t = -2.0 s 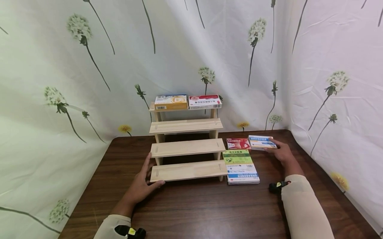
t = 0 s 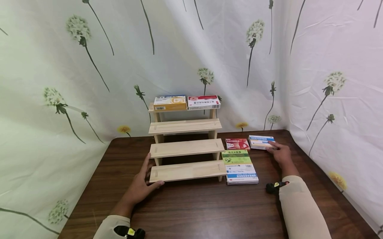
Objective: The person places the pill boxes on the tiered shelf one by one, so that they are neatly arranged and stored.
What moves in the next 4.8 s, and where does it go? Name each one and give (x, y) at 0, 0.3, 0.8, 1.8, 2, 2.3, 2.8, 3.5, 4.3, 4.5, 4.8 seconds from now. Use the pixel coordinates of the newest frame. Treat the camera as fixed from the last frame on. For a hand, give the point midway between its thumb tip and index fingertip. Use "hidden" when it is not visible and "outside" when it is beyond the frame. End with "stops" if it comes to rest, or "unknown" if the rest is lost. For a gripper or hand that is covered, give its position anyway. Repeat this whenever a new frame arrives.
small white and blue pill box with orange stripe: (262, 142) (262, 141) (265, 138) (263, 131) (263, 130) (262, 128) (257, 124) (248, 121) (230, 121) (225, 121) (214, 123)
right hand: (260, 144) (262, 143) (264, 141) (263, 134) (263, 132) (261, 130) (257, 126) (248, 123) (230, 123) (225, 124) (215, 125)

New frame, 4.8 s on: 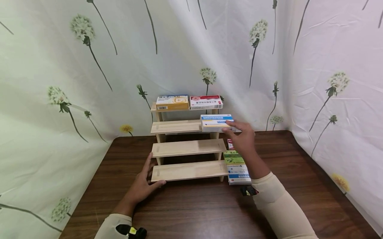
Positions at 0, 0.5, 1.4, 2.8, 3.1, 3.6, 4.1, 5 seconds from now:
small white and blue pill box with orange stripe: (217, 123) (199, 124) (176, 124) (172, 124) stops
right hand: (217, 125) (198, 127) (174, 127) (170, 127) (171, 126) (179, 127) (192, 130) (217, 139)

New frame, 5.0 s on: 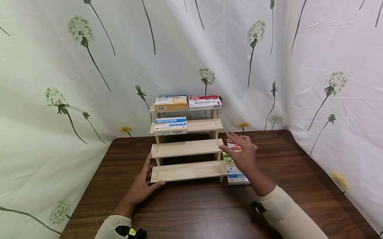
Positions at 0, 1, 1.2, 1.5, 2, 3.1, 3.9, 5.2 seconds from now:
large white pill box with blue band: (238, 175) (238, 175) (238, 175) (238, 175) (238, 175) (243, 174) (244, 175) (246, 176)
right hand: (216, 139) (233, 152) (234, 157) (238, 162) (242, 168) (245, 175) (245, 178) (249, 179)

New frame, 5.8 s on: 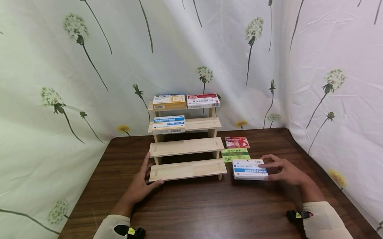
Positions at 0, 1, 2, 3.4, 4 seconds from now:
large white pill box with blue band: (250, 169) (253, 153) (239, 129) (211, 121) (205, 121)
right hand: (253, 172) (257, 157) (244, 132) (217, 122) (211, 122)

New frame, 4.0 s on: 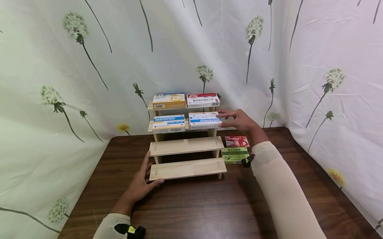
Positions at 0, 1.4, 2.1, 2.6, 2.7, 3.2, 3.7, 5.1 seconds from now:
right hand: (211, 121) (209, 122) (214, 120) (221, 123) (223, 123) (229, 130) (232, 134) (236, 147)

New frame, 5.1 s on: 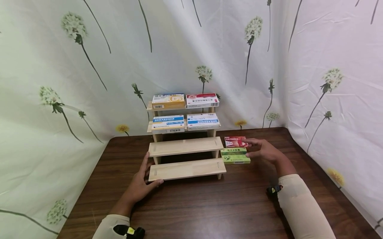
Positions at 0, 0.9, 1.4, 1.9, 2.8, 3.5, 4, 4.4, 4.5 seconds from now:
right hand: (236, 147) (237, 155) (236, 157) (237, 158) (236, 160) (237, 159) (239, 159) (241, 157) (242, 156)

